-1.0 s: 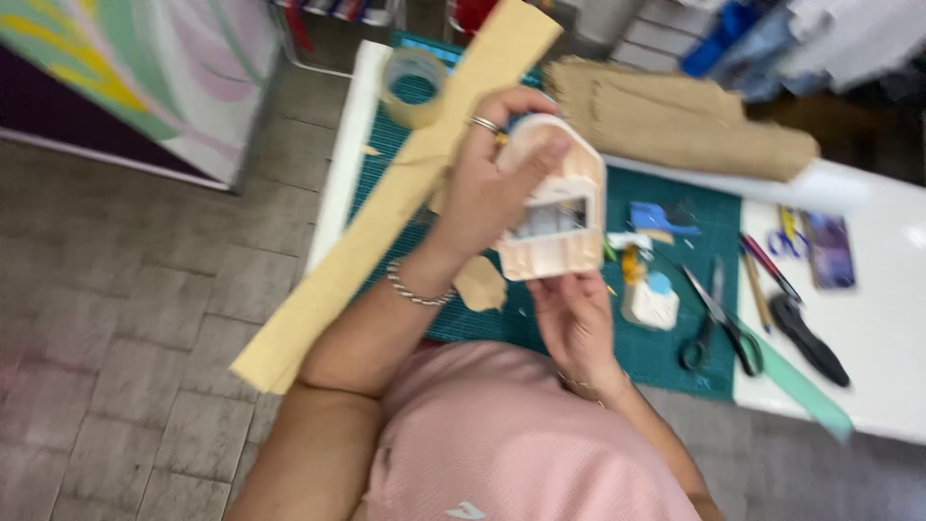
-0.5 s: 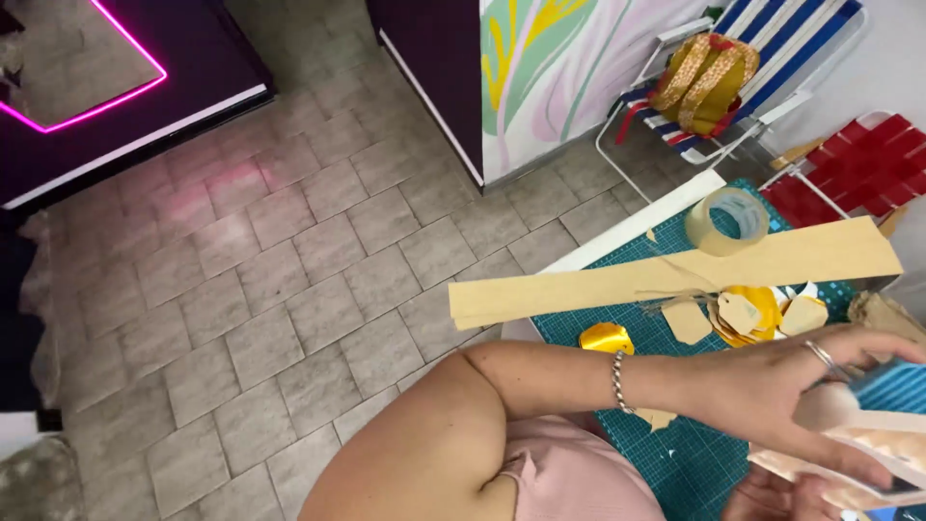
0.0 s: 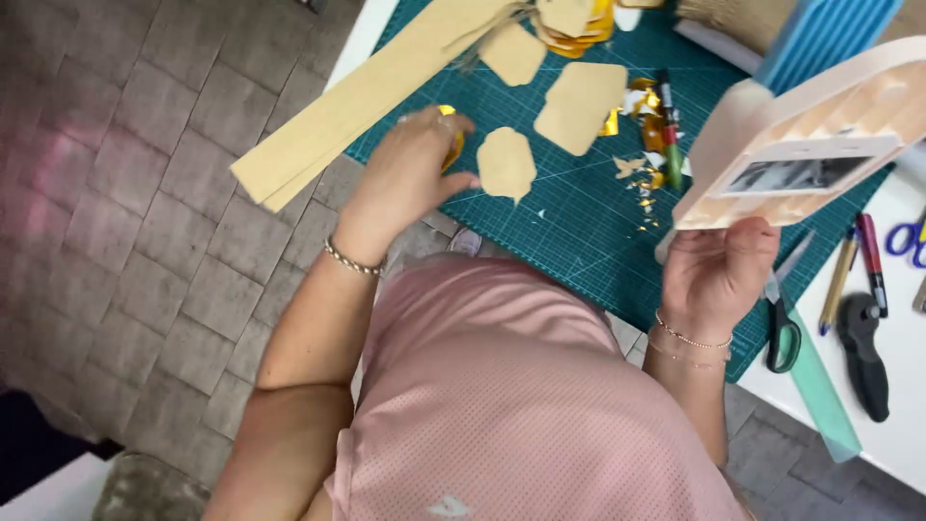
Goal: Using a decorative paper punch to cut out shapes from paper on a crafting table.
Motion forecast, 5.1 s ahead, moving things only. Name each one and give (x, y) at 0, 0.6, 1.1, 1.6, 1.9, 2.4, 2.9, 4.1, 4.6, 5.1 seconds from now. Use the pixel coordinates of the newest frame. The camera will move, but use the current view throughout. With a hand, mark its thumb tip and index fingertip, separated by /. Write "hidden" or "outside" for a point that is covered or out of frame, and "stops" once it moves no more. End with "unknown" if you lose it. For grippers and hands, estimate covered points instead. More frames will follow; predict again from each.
pale pink and blue paper punch: (803, 152) (741, 124) (756, 152) (754, 155) (749, 156) (614, 160) (685, 135) (608, 134) (633, 122) (636, 126)
small kraft paper tag cutout: (505, 162) (505, 162) (487, 168) (460, 163) (479, 156) (530, 152) (441, 88) (430, 131) stops
left hand: (476, 184)/(470, 125) (437, 176)/(436, 107) (445, 137)/(451, 121) (441, 134)/(440, 114) (468, 121)/(447, 114) (503, 119)/(491, 103) (415, 65)/(419, 48) (632, 48)/outside (680, 20)/outside (693, 32)/outside
right hand: (753, 226)/(762, 179) (712, 204)/(726, 145) (725, 227)/(738, 167) (725, 228)/(744, 164) (724, 228)/(740, 160) (630, 224)/(633, 194) (682, 212)/(684, 185) (616, 222)/(635, 177) (636, 223)/(659, 158) (630, 226)/(652, 161)

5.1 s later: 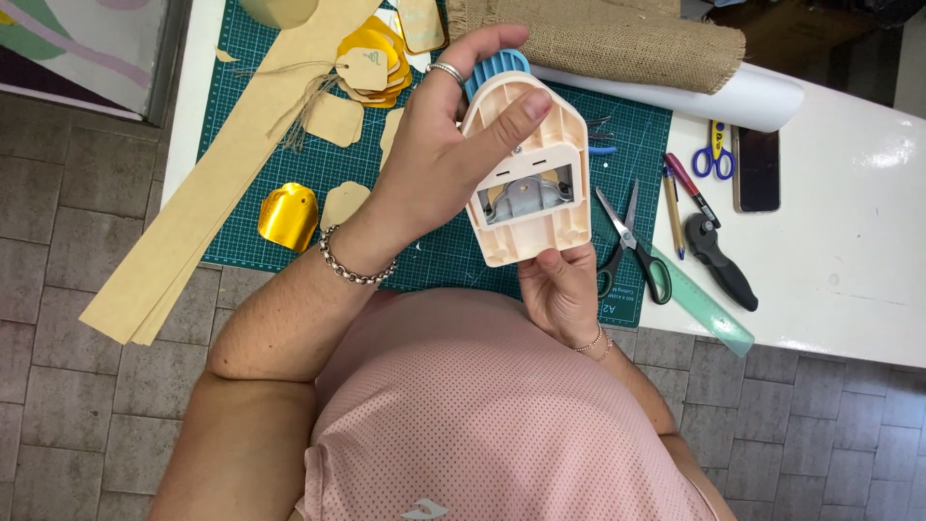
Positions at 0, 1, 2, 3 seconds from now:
right hand: (545, 251)/(551, 192) (537, 247)/(541, 192) (533, 249)/(533, 200) (535, 251)/(539, 203)

